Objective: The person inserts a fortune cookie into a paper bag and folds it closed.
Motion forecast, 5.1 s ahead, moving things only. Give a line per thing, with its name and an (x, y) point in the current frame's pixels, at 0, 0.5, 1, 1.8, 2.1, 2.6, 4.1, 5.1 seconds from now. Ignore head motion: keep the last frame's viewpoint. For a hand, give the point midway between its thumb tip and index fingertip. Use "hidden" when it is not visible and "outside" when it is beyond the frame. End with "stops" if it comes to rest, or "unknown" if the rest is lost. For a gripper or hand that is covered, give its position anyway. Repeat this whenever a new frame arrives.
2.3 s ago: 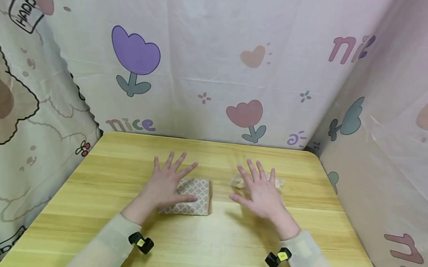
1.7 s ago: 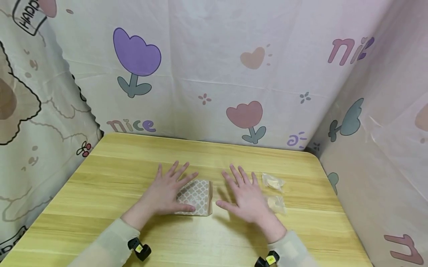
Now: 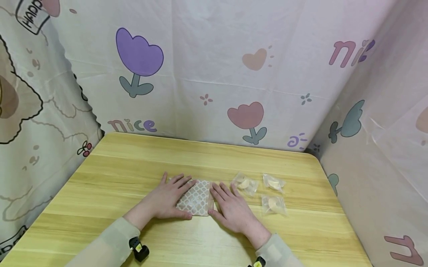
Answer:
right hand: (206, 201) (205, 201) (205, 201) (206, 200) (206, 200) (206, 200) (234, 189) (258, 194)

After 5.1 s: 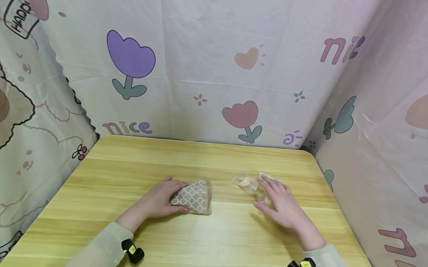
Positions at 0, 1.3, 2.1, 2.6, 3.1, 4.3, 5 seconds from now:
wrapped fortune cookie: (263, 199) (269, 201) (263, 200) (252, 198) (239, 196) (216, 191) (215, 193)
right hand: (253, 192) (267, 204) (261, 205) (251, 202) (239, 199) (215, 195) (213, 197)

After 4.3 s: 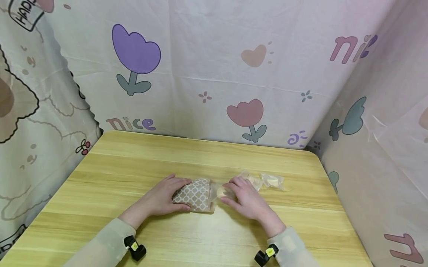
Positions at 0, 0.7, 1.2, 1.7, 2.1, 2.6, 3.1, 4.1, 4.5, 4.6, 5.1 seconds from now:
wrapped fortune cookie: (221, 192) (219, 194) (218, 193) (215, 192) (214, 194) (212, 194) (213, 193) (213, 195) (212, 195) (211, 194) hidden
right hand: (218, 195) (216, 196) (215, 195) (211, 193) (218, 197) (207, 198) (215, 192) (210, 198) (206, 194) stops

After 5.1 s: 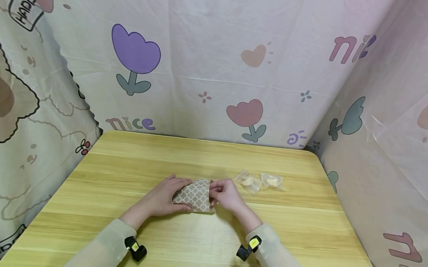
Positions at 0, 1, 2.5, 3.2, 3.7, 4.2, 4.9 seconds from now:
wrapped fortune cookie: (249, 182) hidden (239, 184) (219, 194) (213, 193) stops
right hand: (203, 193) (230, 183) (236, 184) (213, 193) (205, 193) (214, 198) (210, 197)

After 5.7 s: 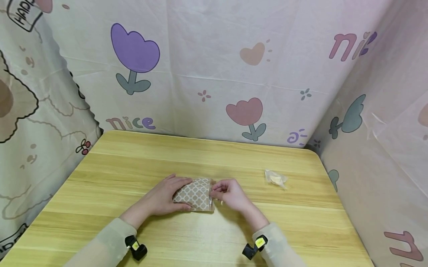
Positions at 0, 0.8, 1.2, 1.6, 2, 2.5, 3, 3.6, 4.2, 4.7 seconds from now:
wrapped fortune cookie: (276, 179) (276, 179) (276, 179) (276, 179) (276, 179) (276, 179) (276, 179) (275, 178) (263, 179) (242, 182)
right hand: (206, 196) (205, 198) (207, 194) (206, 198) (202, 200) (232, 180) (268, 175) (270, 178) (257, 181) (235, 183)

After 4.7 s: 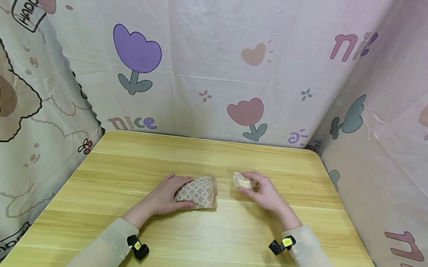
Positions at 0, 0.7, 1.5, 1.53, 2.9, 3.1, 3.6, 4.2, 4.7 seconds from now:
wrapped fortune cookie: (243, 182) (222, 191) (214, 191) (214, 192) hidden hidden hidden (215, 193) (214, 194)
right hand: (236, 183) (213, 191) (206, 192) (207, 192) (203, 195) (203, 194) (201, 195) (208, 194) (206, 191)

